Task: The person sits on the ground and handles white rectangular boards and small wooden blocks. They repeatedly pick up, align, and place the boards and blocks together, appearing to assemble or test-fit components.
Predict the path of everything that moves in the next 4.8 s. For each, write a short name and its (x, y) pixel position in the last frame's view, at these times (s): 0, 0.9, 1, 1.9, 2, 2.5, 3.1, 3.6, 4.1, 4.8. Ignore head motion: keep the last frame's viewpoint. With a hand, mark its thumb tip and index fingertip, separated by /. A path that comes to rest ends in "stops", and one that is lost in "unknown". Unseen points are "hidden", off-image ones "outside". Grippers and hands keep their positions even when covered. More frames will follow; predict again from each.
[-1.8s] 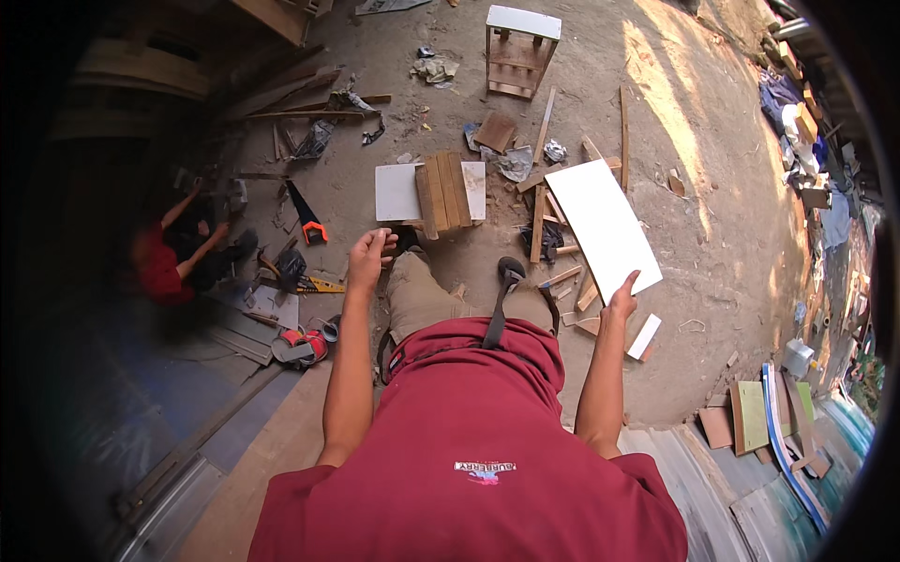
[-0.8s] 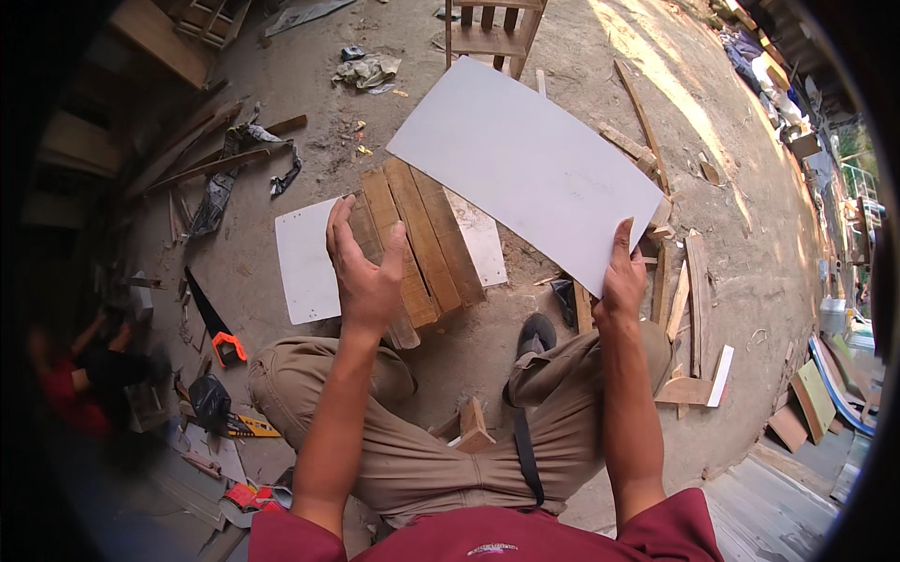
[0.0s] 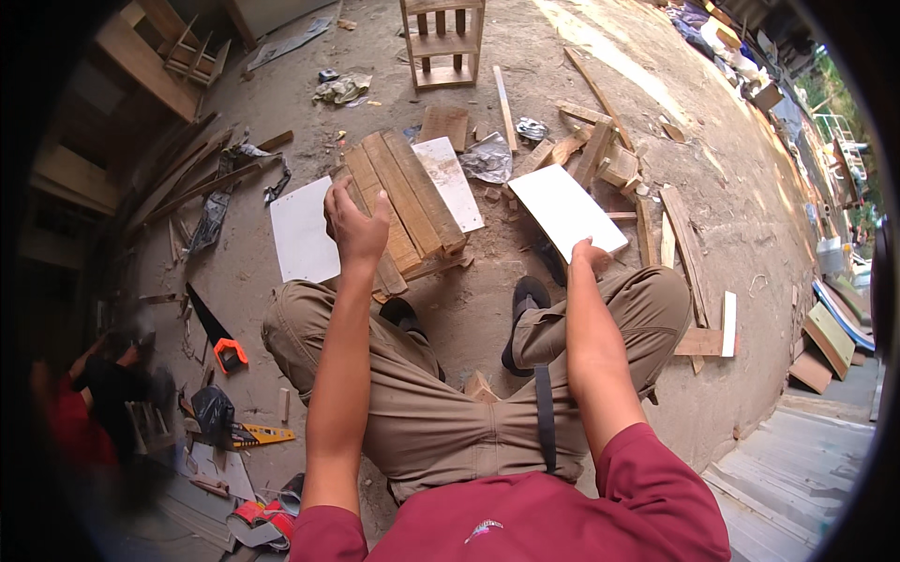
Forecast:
white rectangular board: (567, 212) (555, 198) stops
small white-topped wooden table: (368, 214) (368, 214) (368, 214) (368, 214) (368, 214) (375, 204) (355, 210) (247, 200) stops
bundle of wooden blocks: (397, 204) (438, 211) (453, 211) (583, 249) (573, 243) (566, 223) stops
left hand: (382, 195)/(346, 177) (387, 200)/(404, 216) (411, 202)/(422, 214) (573, 224)/(559, 227) (557, 222)/(543, 221) (404, 205)/(416, 227) (313, 257)/(326, 247) (255, 256)/(263, 260) (421, 231)/(421, 238) (499, 239)/(487, 223)
right hand: (589, 236)/(607, 259) (431, 228)/(493, 177) (449, 222)/(507, 184) (590, 244)/(614, 254) (582, 244)/(612, 252) (458, 182)/(477, 187) (446, 182)/(467, 202) (317, 204)/(322, 205) (534, 199)/(533, 206) (536, 237)/(567, 227)

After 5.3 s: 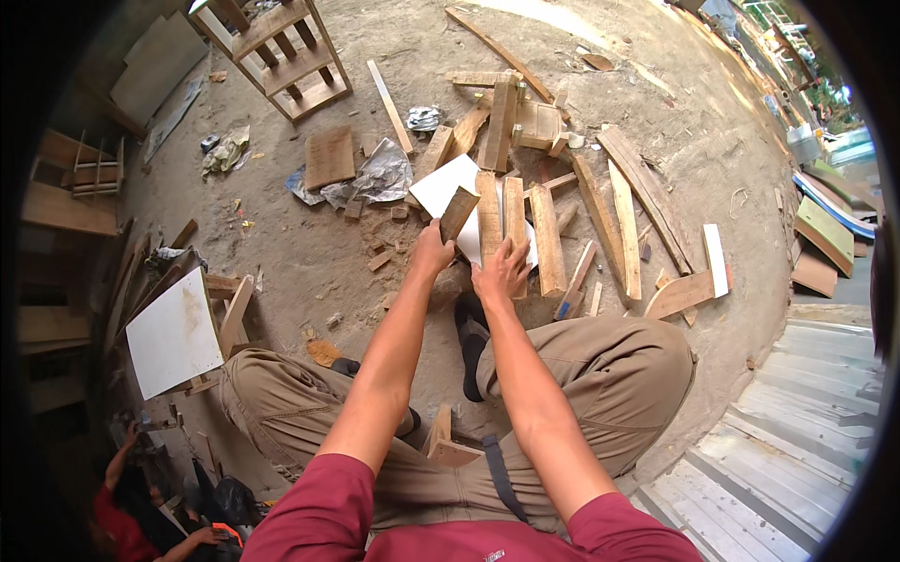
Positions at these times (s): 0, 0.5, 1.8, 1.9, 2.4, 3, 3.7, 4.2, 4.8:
white rectangular board: (467, 205) (467, 205) (446, 183) (412, 177) (176, 337) (196, 379) (197, 358) (259, 268) (317, 260)
dark wooden block: (454, 221) (370, 245) (277, 311) (263, 327) (230, 379) (215, 423) (205, 403) (240, 344) (259, 341)
left hand: (453, 242)/(436, 221) (381, 240)/(363, 228) (306, 282)/(279, 276) (291, 288)/(268, 284) (185, 315)/(197, 308) (168, 380)/(181, 375) (180, 374)/(181, 362) (213, 303)/(216, 283) (281, 284)/(273, 278)
right hand: (479, 263)/(509, 235) (469, 255)/(509, 230) (480, 203)/(482, 190) (462, 186)/(462, 176) (258, 300)/(231, 286) (247, 349)/(214, 342) (258, 286)/(281, 233) (374, 189)/(395, 214) (402, 170)/(417, 193)

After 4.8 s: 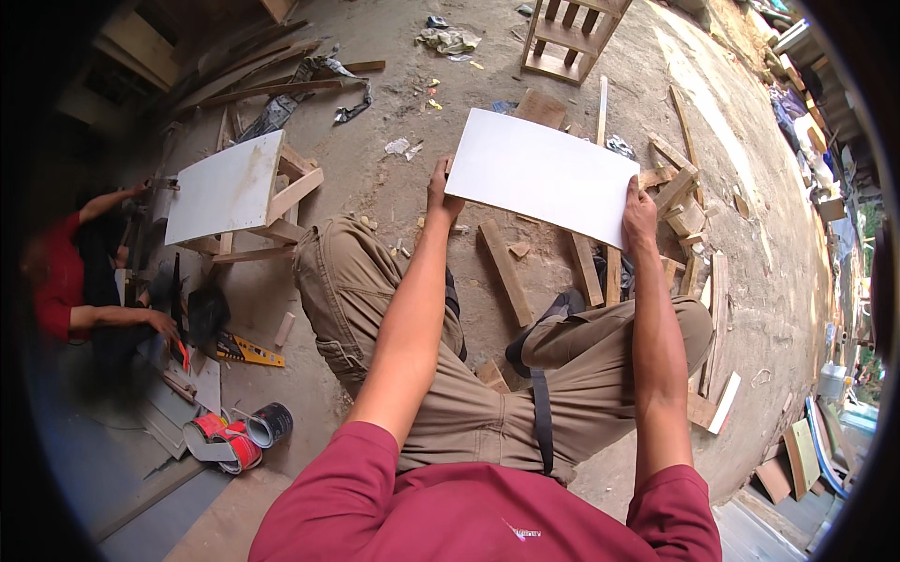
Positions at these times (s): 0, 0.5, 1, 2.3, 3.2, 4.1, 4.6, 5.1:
white rectangular board: (543, 174) (530, 164) (527, 166) (522, 168) (519, 169) (485, 145) (454, 197) (446, 212)
dark wooden block: (464, 180) (453, 192) (450, 200) (447, 208) (445, 211) (442, 234) (440, 246) (443, 255)
left hand: (463, 165)/(456, 157) (471, 185)/(450, 169) (471, 191)/(445, 173) (427, 142)/(435, 148) (433, 144)/(442, 161) (413, 186)/(426, 179) (405, 221)/(425, 222) (400, 233)/(412, 245)
right hand: (633, 176)/(619, 197) (614, 164)/(609, 184) (603, 166)/(603, 181) (595, 166)/(600, 183) (607, 166)/(591, 188) (468, 178)/(478, 182) (443, 210)/(447, 215) (434, 220)/(435, 229)

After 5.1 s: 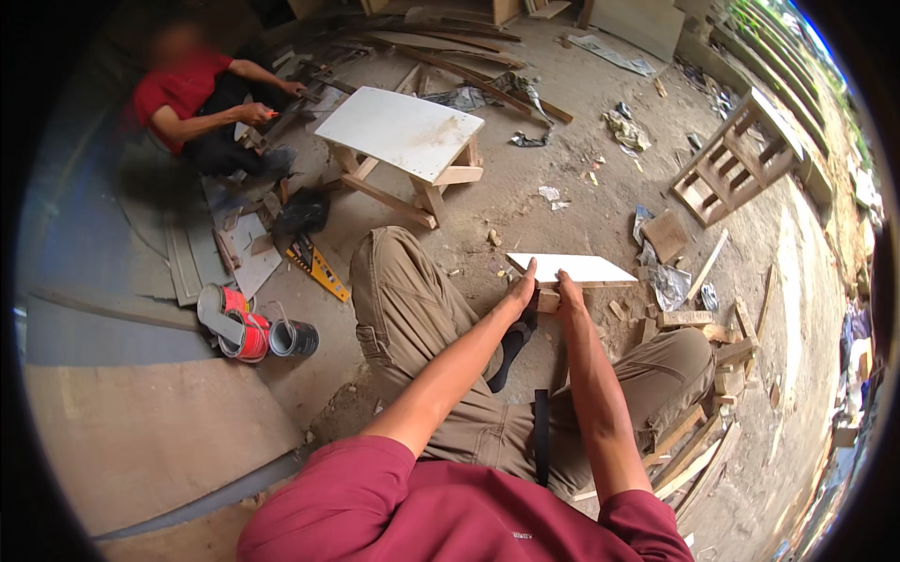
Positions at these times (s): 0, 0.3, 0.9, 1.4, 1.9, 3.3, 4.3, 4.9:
white rectangular board: (571, 268) (585, 250) (611, 270) (668, 308) (715, 296) (616, 215) (609, 213) (608, 213)
small white-topped wooden table: (399, 132) (399, 132) (466, 131) (540, 151) (596, 193) (627, 196) stops
dark wooden block: (547, 299) (569, 282) (595, 308) (638, 353) (681, 355) (629, 320) (596, 305) (582, 297)
left hand: (532, 260)/(528, 275) (456, 191)/(432, 197) (489, 160)/(470, 166) (585, 195)/(567, 193) (614, 252)/(613, 251) (568, 208)/(569, 205) (577, 235)/(575, 242) (583, 246)/(590, 259)
right hand: (558, 269)/(552, 276) (579, 253)/(576, 260) (611, 274)/(602, 279) (665, 319)/(658, 317) (703, 324)/(700, 321) (633, 310)/(634, 311) (622, 304)/(592, 305) (583, 305)/(582, 291)

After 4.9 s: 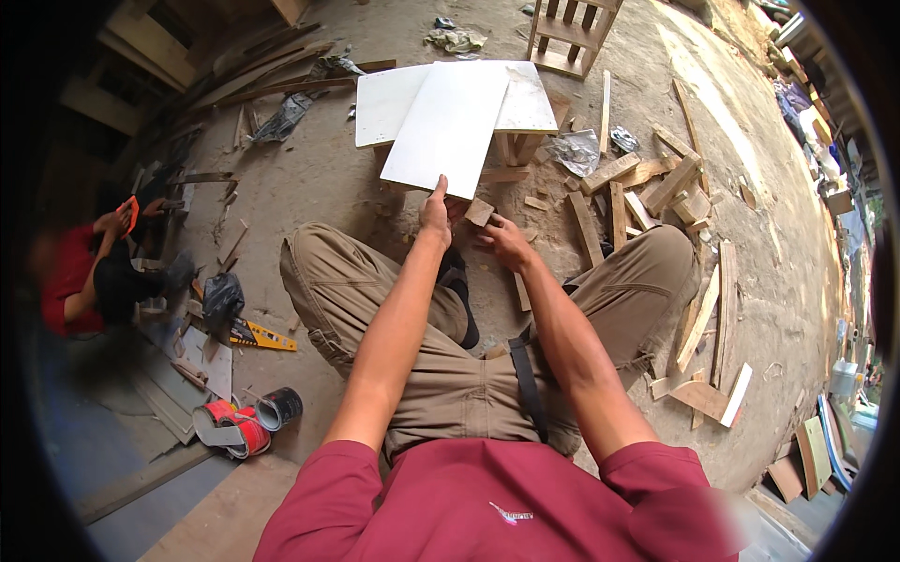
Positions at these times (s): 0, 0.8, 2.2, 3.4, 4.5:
left hand: (441, 174)/(459, 180) (448, 176)/(463, 178) (455, 190)/(454, 185) (477, 205)/(469, 186) (457, 183)/(456, 186)
right hand: (482, 225)/(475, 212) (470, 220)/(480, 195) (478, 174)/(485, 174) (482, 174)/(479, 183) (480, 180)/(480, 188)

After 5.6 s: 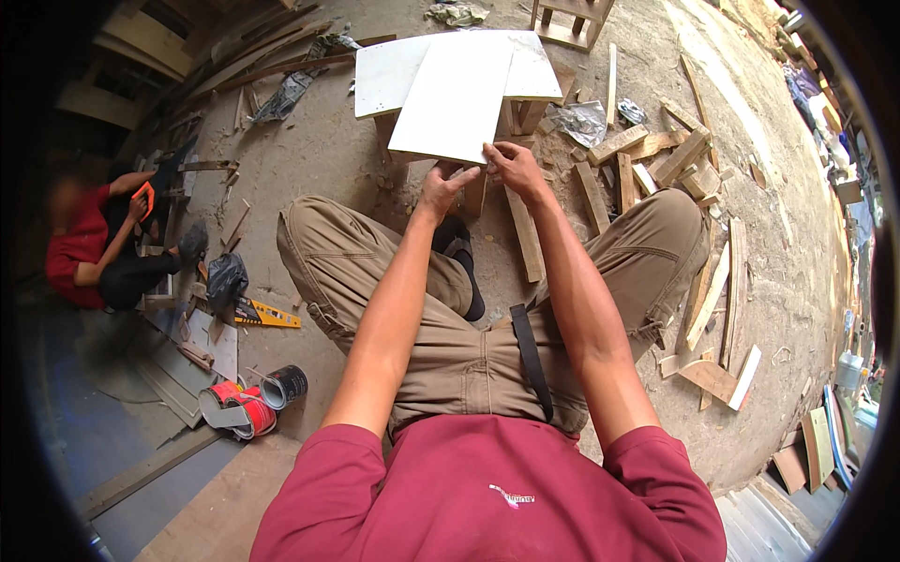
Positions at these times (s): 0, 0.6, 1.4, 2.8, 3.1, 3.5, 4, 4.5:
dark wooden block: (475, 191) (470, 196) (474, 181) (475, 169) stops
left hand: (476, 170)/(470, 162) (478, 185)/(473, 167) (481, 176)/(475, 158) (460, 144)/(468, 145) (460, 146)/(468, 145) (460, 147)/(468, 144) (460, 144)/(467, 143) (469, 121)/(458, 120)

